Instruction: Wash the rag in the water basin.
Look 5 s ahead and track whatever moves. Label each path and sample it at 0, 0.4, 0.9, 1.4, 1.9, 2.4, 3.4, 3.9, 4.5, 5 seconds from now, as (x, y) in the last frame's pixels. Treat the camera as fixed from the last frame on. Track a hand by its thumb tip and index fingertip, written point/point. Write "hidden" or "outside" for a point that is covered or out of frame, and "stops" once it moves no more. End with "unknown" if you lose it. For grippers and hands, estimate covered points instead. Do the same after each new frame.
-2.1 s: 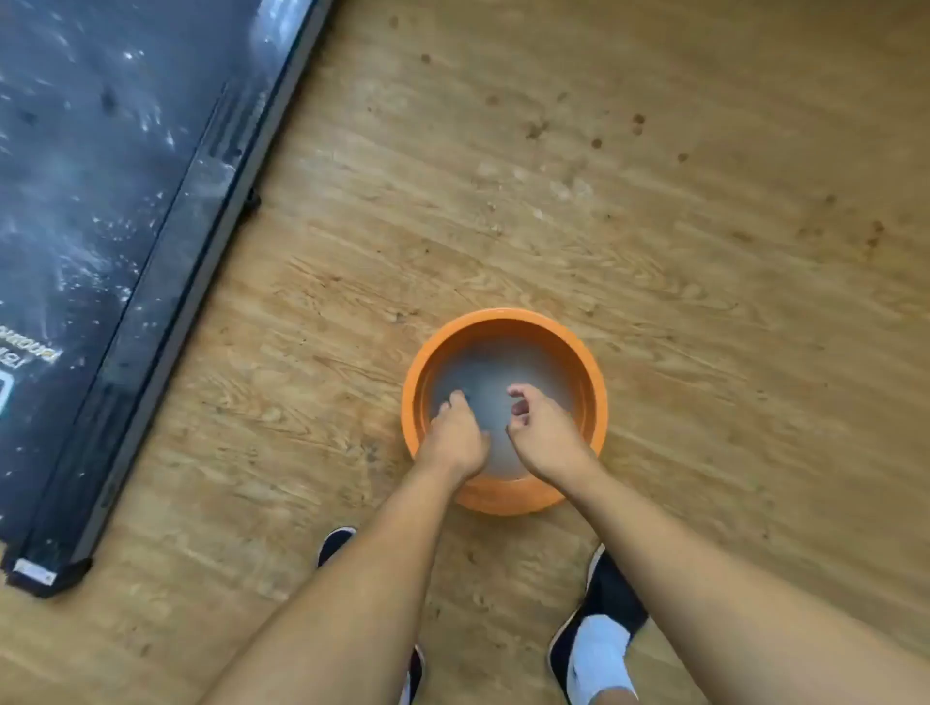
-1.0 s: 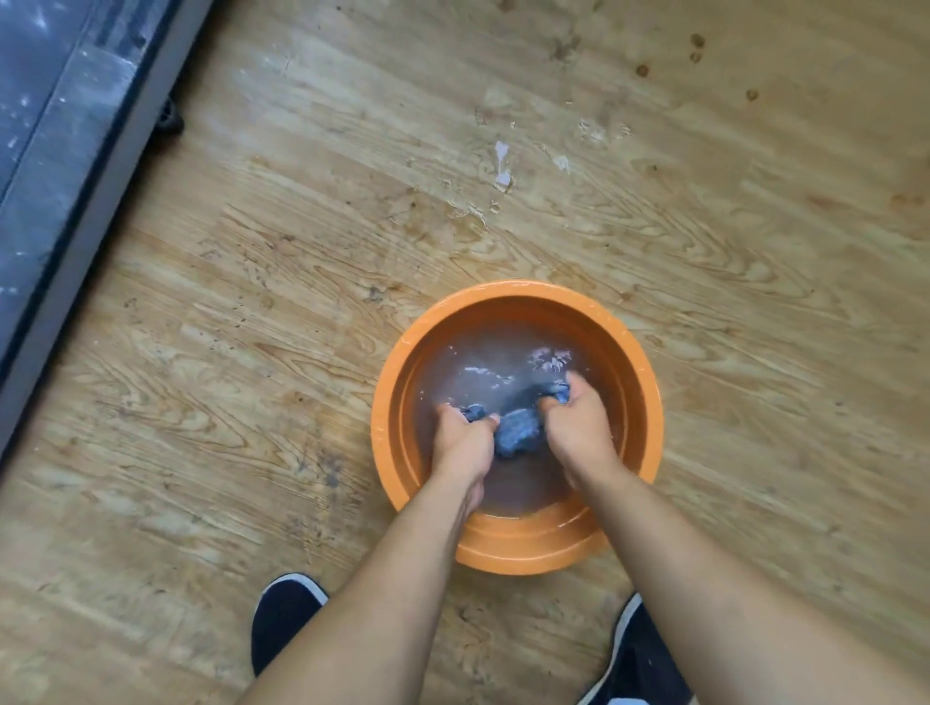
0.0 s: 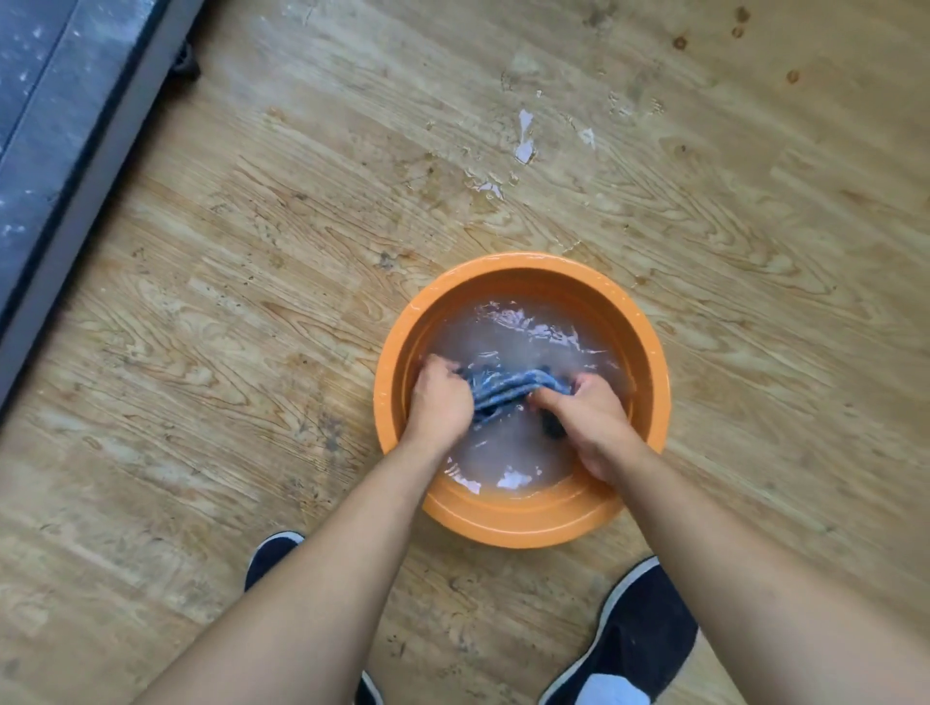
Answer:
blue-gray striped rag: (510, 390) (508, 406) (513, 418) (524, 407) (522, 414) (511, 437) (493, 417) (514, 403) (514, 397) (497, 369)
left hand: (455, 371)/(458, 364) (462, 378)/(462, 385) (521, 358)/(494, 385) (493, 380)/(482, 401) (483, 389)/(480, 400) (493, 366)/(518, 374) (480, 344)/(493, 367) (495, 368)/(502, 377) (483, 366)/(476, 413) (487, 374)/(508, 380)
right hand: (526, 399)/(530, 395) (527, 387)/(550, 395) (532, 364)/(541, 408) (574, 356)/(564, 369) (558, 376)/(562, 344) (497, 372)/(478, 355) (485, 357)/(483, 371) (514, 374)/(528, 412) (527, 357)/(517, 363) (480, 361)/(498, 397)

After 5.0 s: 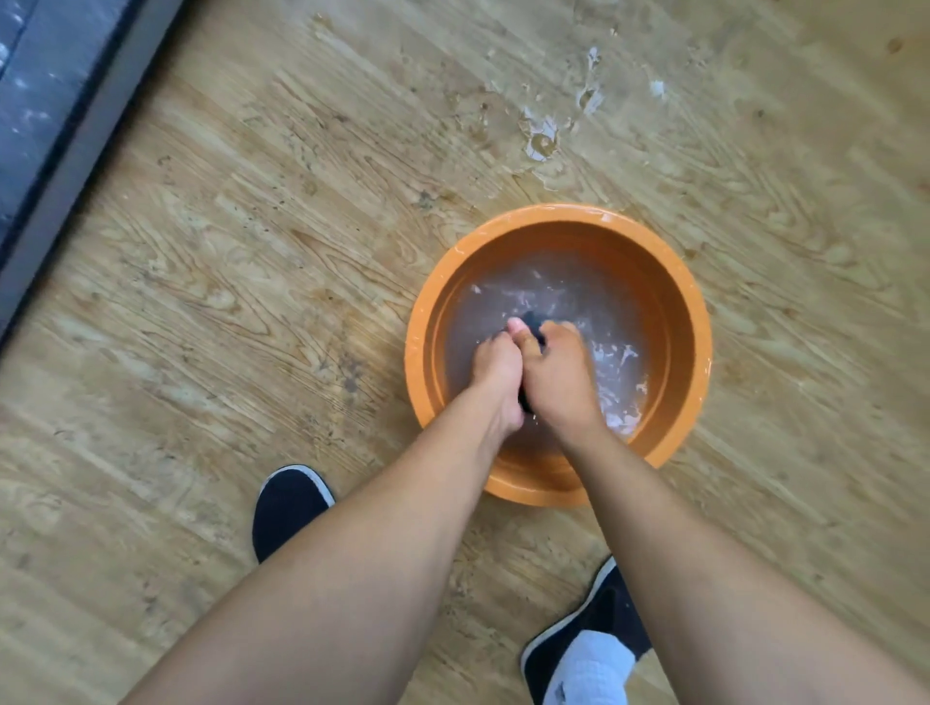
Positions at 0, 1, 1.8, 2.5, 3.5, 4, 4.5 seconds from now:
blue-gray striped rag: (532, 329) (549, 348) (561, 357) (545, 372) (554, 354) (535, 333) (570, 388)
left hand: (519, 332)/(540, 341) (488, 394)/(510, 388) (490, 334)/(475, 319) (527, 308)/(550, 326) (557, 297)/(554, 336) (523, 289)/(541, 335) (540, 304)/(495, 366)
right hand: (515, 318)/(531, 357) (621, 423)/(589, 397) (613, 326)/(620, 329) (526, 305)/(524, 316) (563, 312)/(566, 314) (545, 308)/(541, 323) (628, 348)/(615, 352)

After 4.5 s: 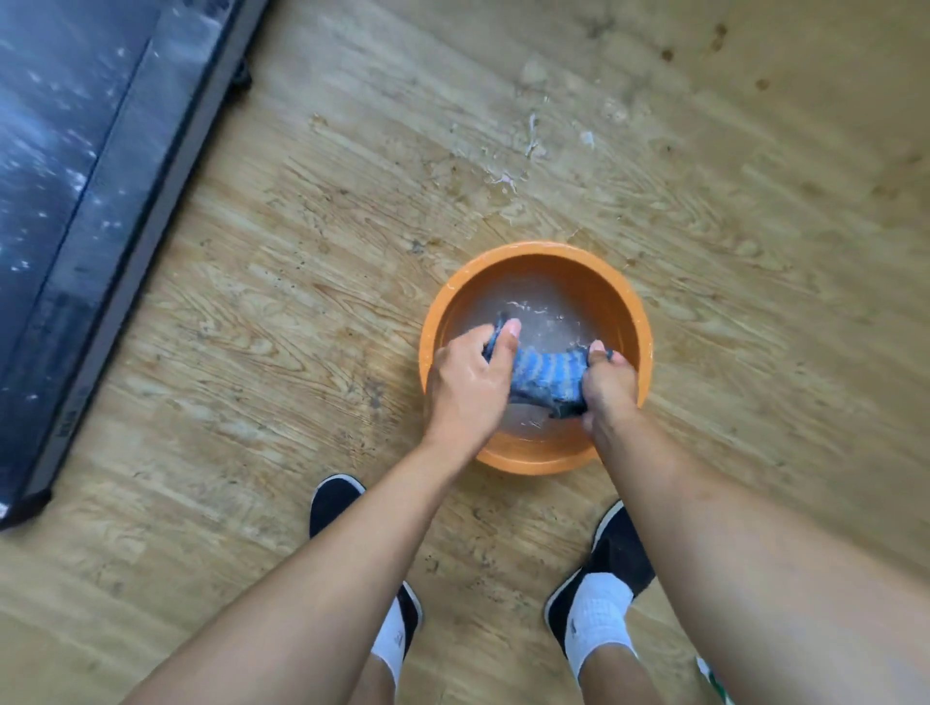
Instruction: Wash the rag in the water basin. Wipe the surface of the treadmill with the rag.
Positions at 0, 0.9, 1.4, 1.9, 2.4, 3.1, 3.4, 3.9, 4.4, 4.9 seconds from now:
blue-gray striped rag: (546, 376) (588, 403) (608, 374) (627, 432) (689, 405) hidden hidden hidden hidden hidden
left hand: (513, 319)/(487, 366) (534, 296)/(566, 299) (571, 266)/(619, 292) (559, 305)/(595, 383) (773, 352)/(714, 318) (499, 585)/(501, 469) unknown
right hand: (589, 341)/(581, 345) (621, 391)/(597, 325) (800, 349)/(796, 327) (675, 363)/(636, 376) (698, 287)/(604, 340) (643, 296)/(720, 399) unknown

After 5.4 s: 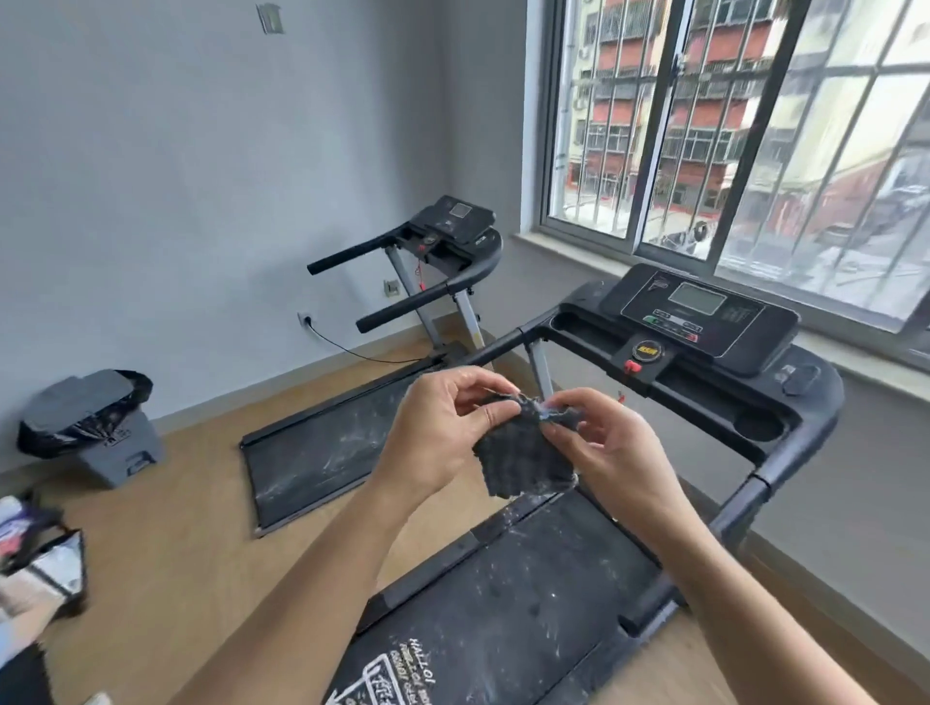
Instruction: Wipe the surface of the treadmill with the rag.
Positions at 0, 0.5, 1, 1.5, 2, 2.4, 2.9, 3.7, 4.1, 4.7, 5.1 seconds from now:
blue-gray striped rag: (523, 449) (522, 349) (529, 302) (568, 247) (568, 295) (562, 302) (565, 287) (581, 259) (581, 296) (570, 312) (547, 370)
left hand: (514, 404)/(514, 391) (506, 355)/(522, 327) (519, 286)/(522, 288) (597, 220)/(600, 224) (555, 279)/(552, 316) (555, 292)/(566, 301) (560, 264)/(558, 270) (559, 246)/(555, 250) (575, 278)/(570, 293) (574, 305)/(579, 314) (544, 362)/(549, 367)
right hand: (543, 425)/(545, 405) (519, 335)/(521, 344) (552, 298)/(543, 300) (556, 258)/(561, 260) (573, 266)/(572, 271) (577, 290)/(572, 294) (587, 282)/(584, 314) (606, 261)/(613, 254) (612, 287)/(619, 275) (572, 311)/(584, 314) (556, 366)/(559, 379)

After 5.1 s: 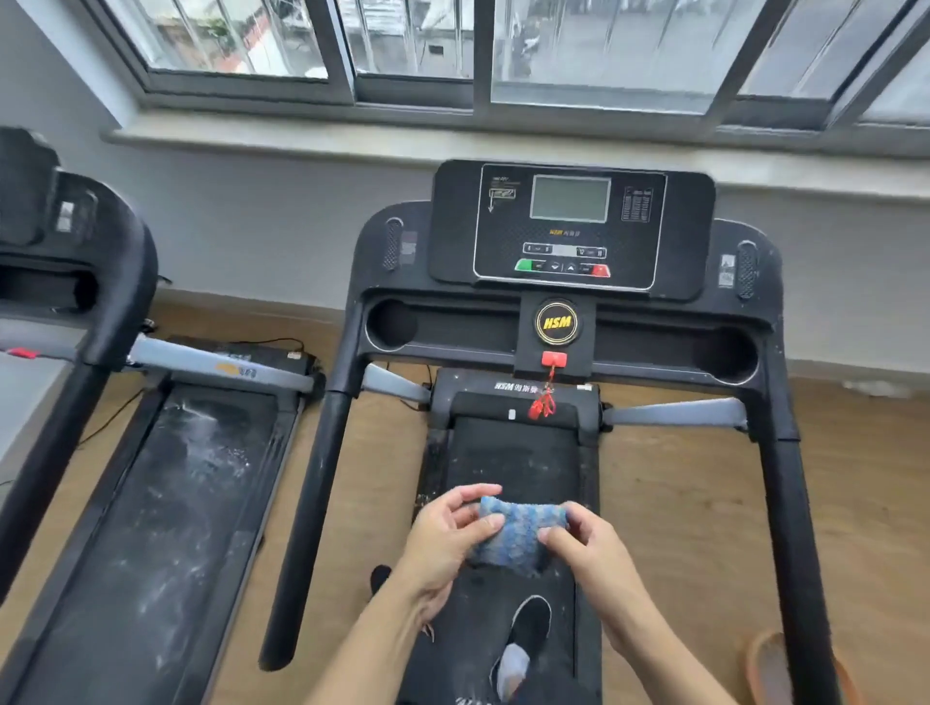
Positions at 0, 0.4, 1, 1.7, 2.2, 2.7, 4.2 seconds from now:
blue-gray striped rag: (519, 533) (476, 479) (483, 472) (467, 452) (465, 434) (472, 441) (503, 472)
left hand: (502, 524)/(494, 497) (473, 476)/(468, 477) (456, 477)/(456, 481) (439, 491)/(423, 475) (434, 489)/(422, 474) (436, 489)/(423, 474) (441, 489)/(435, 473)
right hand: (543, 535)/(556, 544) (471, 475)/(482, 478) (488, 471)/(488, 468) (456, 470)/(464, 445) (452, 452)/(462, 424) (462, 466)/(468, 435) (503, 499)/(498, 466)

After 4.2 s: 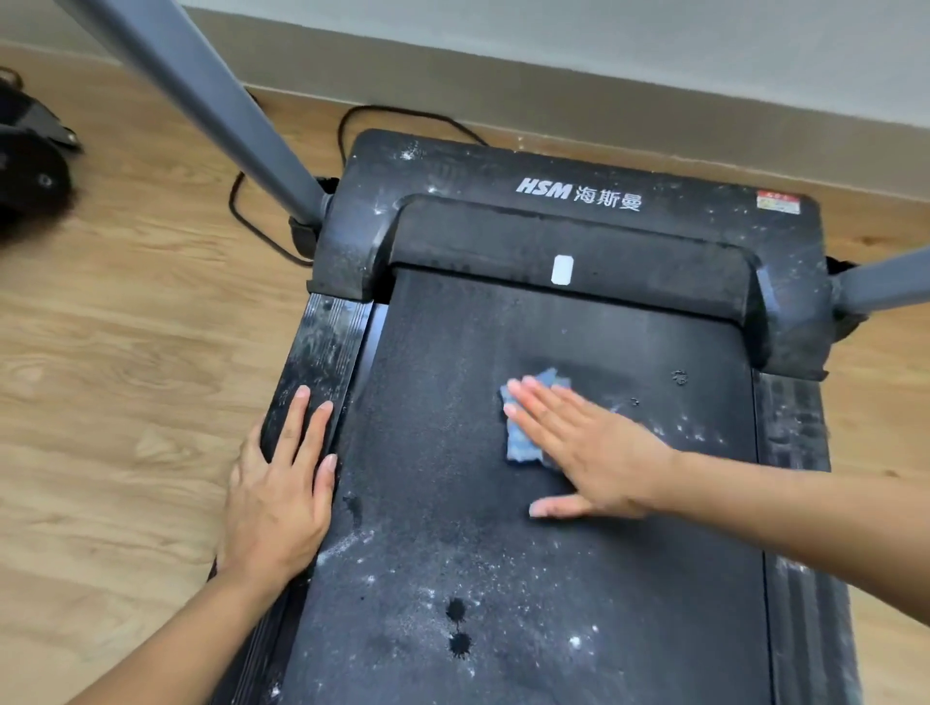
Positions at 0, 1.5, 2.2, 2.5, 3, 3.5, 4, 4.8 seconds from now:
blue-gray striped rag: (535, 417) (571, 528) (633, 463) (674, 382) (705, 348) (688, 515) (680, 414) (707, 554)
left hand: (330, 458)/(321, 408) (336, 457)/(327, 406) (333, 454)/(326, 404) (335, 451)/(329, 398) (357, 429)/(325, 386) (360, 427)/(327, 384) (361, 426)/(328, 383) (349, 438)/(322, 388)
right hand: (531, 504)/(517, 400) (542, 642)/(566, 532) (584, 550)/(616, 450) (604, 452)/(654, 373) (635, 385)/(690, 332) (616, 593)/(666, 497) (607, 485)/(662, 402) (647, 673)/(689, 550)

